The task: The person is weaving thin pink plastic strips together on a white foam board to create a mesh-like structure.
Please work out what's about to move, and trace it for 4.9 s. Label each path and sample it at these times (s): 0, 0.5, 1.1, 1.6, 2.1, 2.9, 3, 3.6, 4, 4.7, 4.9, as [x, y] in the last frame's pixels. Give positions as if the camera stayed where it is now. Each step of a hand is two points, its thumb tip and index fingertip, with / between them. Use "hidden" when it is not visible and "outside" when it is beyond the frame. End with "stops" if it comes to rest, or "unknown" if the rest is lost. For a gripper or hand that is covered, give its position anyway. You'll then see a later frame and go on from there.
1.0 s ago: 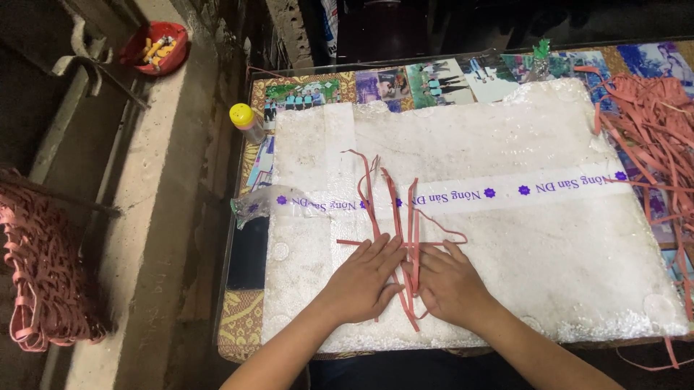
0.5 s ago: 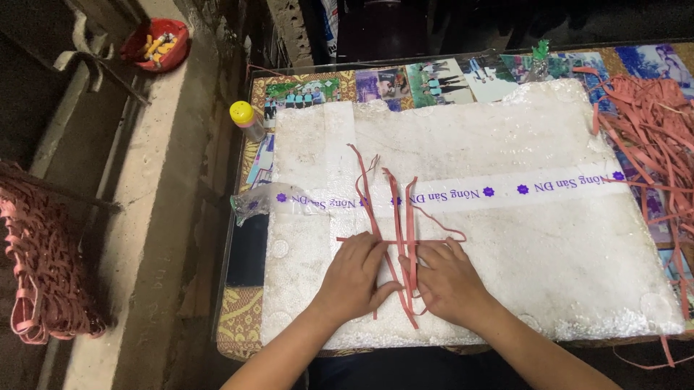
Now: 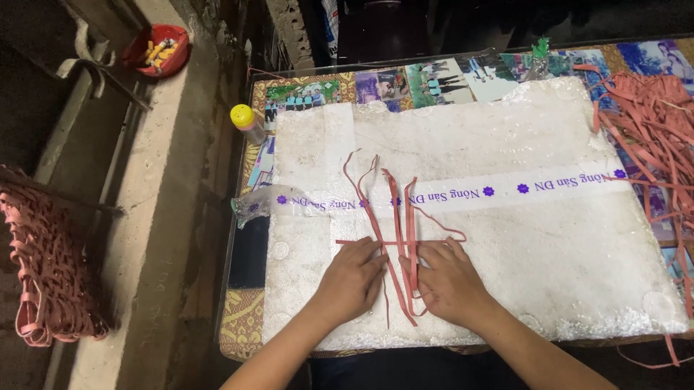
left hand: [382, 270]/[389, 255] [378, 270]/[383, 251] [386, 266]/[384, 243] [387, 267]/[388, 236] [391, 270]/[374, 227] [402, 276]/[394, 251] [402, 279]/[395, 255] [400, 279]/[398, 257] [399, 280]/[397, 261] [399, 277]/[399, 257] [398, 278]/[398, 254]
right hand: [422, 277]/[400, 262] [421, 278]/[400, 265] [419, 277]/[399, 263] [419, 276]/[399, 262] [418, 278]/[399, 262] [423, 276]/[398, 264] [423, 276]/[400, 266] [418, 275]/[409, 274] stops

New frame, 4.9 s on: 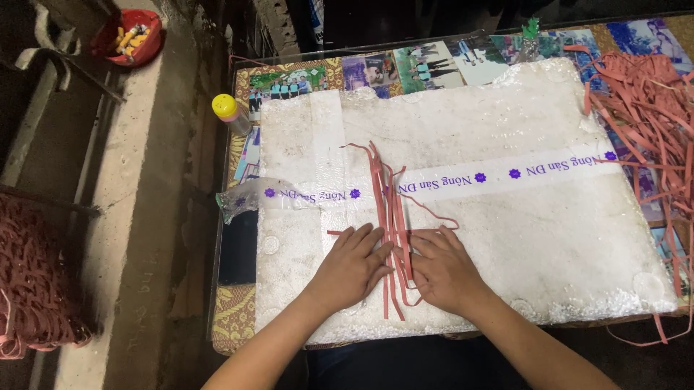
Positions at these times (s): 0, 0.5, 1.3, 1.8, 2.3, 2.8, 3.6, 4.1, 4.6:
long pink plastic strip: hidden hidden hidden hidden [633, 162] outside outside outside outside
left hand: [391, 270]/[391, 246] [395, 273]/[400, 244] [399, 273]/[406, 253] [393, 273]/[398, 247] stops
right hand: [412, 267]/[406, 267] [411, 269]/[407, 269] [415, 285]/[408, 279] [637, 196]/[644, 181] [633, 154]/[636, 155] outside outside outside outside

